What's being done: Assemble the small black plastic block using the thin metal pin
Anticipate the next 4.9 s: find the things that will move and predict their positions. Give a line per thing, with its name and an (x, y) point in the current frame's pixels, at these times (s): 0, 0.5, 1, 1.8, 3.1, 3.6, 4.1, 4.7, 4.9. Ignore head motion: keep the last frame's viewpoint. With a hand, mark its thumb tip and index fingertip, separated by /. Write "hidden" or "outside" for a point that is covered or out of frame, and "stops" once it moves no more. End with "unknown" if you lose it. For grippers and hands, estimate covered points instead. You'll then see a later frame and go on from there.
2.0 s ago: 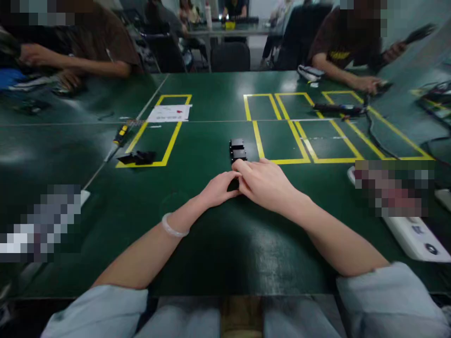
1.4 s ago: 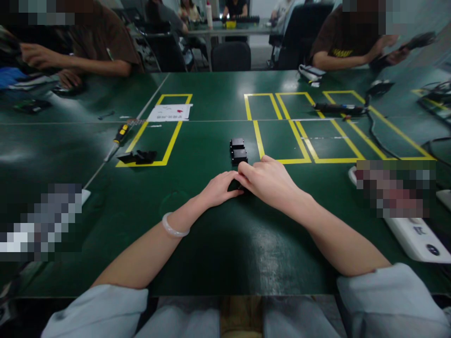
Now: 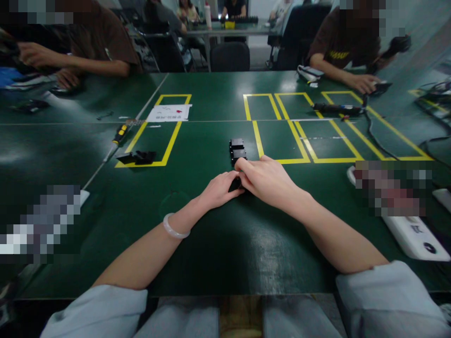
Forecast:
thin metal screwdriver: hidden hidden hidden hidden (235, 167) (263, 170) (260, 170) stops
black plastic block cover: (236, 182) (238, 182) (239, 182) (246, 181) stops
right hand: (243, 173)/(241, 173) (243, 172)/(241, 172) (243, 170)/(242, 171) (242, 161)/(242, 161) (236, 161)/(234, 160) (270, 154)/(264, 152) (265, 156)/(261, 154) (259, 155)/(257, 153) (261, 160)/(253, 154)

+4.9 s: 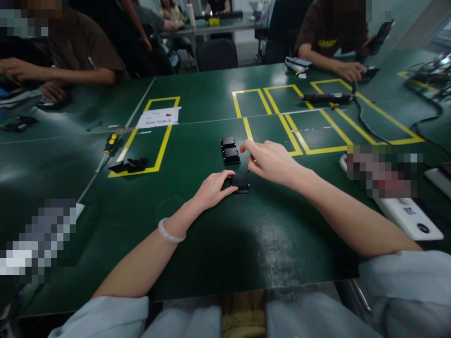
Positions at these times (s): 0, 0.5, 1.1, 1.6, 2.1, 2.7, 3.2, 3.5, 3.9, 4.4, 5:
thin metal screwdriver: (249, 170) (252, 172) (250, 174) (249, 175) (250, 177) (248, 176) (251, 177) (252, 174) (266, 167) (263, 171) (247, 176)
right hand: (250, 157)/(243, 152) (255, 161)/(250, 158) (247, 164)/(249, 161) (251, 166)/(248, 163) (250, 168)/(246, 163) (246, 169)/(249, 166) (249, 167)/(251, 166) (254, 164)/(254, 164) (268, 160)/(267, 160) (267, 171)/(265, 168) (250, 177)/(251, 163)

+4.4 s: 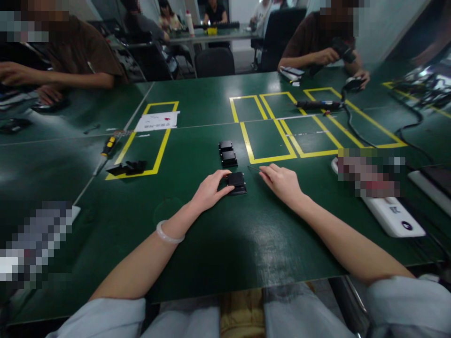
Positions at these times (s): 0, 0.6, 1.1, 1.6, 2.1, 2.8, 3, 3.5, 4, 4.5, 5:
thin metal screwdriver: (259, 173) (238, 178) stops
black plastic block cover: (235, 178) (233, 178) (232, 180) (233, 180) (232, 178) (210, 171) (182, 172) (164, 185) (177, 193) (182, 194) (186, 191)
left hand: (234, 187)/(232, 174) (232, 186)/(232, 172) (230, 185)/(233, 174) (231, 186)/(233, 174) (231, 185)/(232, 172) (211, 177)/(213, 165) (187, 178)/(184, 166) (171, 190)/(166, 180) (180, 198)/(180, 190) (189, 200)/(187, 189) (190, 195)/(192, 190)
right hand: (263, 173)/(261, 170) (247, 179)/(248, 165) (236, 179)/(237, 176) (236, 178)/(237, 177) (236, 178)/(236, 177) (242, 174)/(241, 168) (251, 178)/(250, 173) (207, 183)/(204, 175) (181, 192)/(183, 188) (189, 194)/(192, 190) (194, 194)/(195, 190)

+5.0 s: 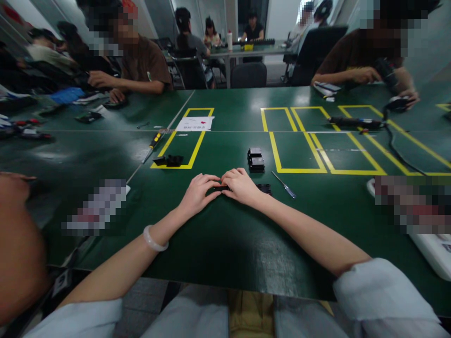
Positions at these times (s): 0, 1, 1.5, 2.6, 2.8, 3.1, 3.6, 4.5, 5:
black plastic block cover: (221, 187) (156, 173) hidden (155, 168) stops
black plastic block base: (264, 189) (261, 193) (260, 193) (255, 194) (256, 194) (244, 190) (181, 175) (171, 169) (171, 170)
left hand: (220, 192)/(221, 187) (152, 174)/(148, 171) unknown
right hand: (223, 191)/(223, 188) (261, 203)/(258, 187) (263, 202)/(258, 186) (261, 203)/(254, 187) (262, 203)/(255, 186) (264, 200)/(259, 184) (284, 184)/(280, 175) (281, 188)/(277, 179) (281, 188)/(276, 180)

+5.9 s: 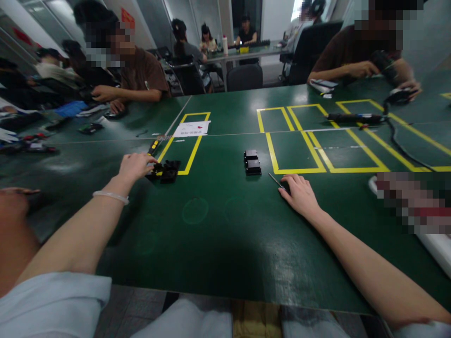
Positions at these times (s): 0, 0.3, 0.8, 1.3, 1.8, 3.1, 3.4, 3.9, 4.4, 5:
small black plastic block: (252, 167) (252, 167) (252, 167) (252, 167) (254, 168) (256, 189) (258, 193) stops
left hand: (154, 168)/(156, 163) (153, 167)/(156, 162) (152, 162)/(157, 157) (241, 169)/(246, 159) (252, 172)/(254, 161) (256, 194)/(259, 182) (258, 197)/(262, 184) stops
right hand: (280, 188)/(281, 182) (281, 188)/(282, 185) (281, 188)/(282, 185) (283, 190)/(285, 189) (285, 189)/(286, 188) (287, 179)/(289, 177) (295, 172)/(290, 176) (279, 151)/(281, 165) (271, 163)/(276, 173) (266, 167)/(274, 177)

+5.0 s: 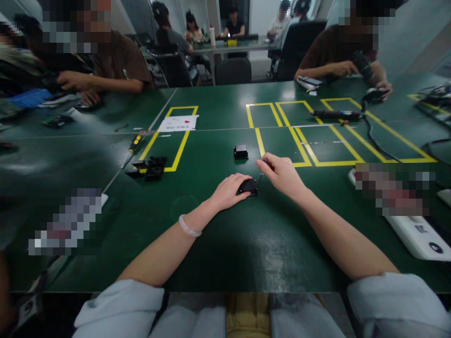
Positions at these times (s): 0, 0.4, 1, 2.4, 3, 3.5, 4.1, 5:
thin metal screwdriver: (261, 174) (265, 173) (260, 179) stops
right hand: (256, 162)/(264, 171) (252, 169)/(266, 177) (257, 168)/(264, 170) (259, 166)/(260, 164) (260, 167)/(257, 165) (260, 166)/(260, 166) (262, 170)/(257, 168) (256, 171)/(256, 171)

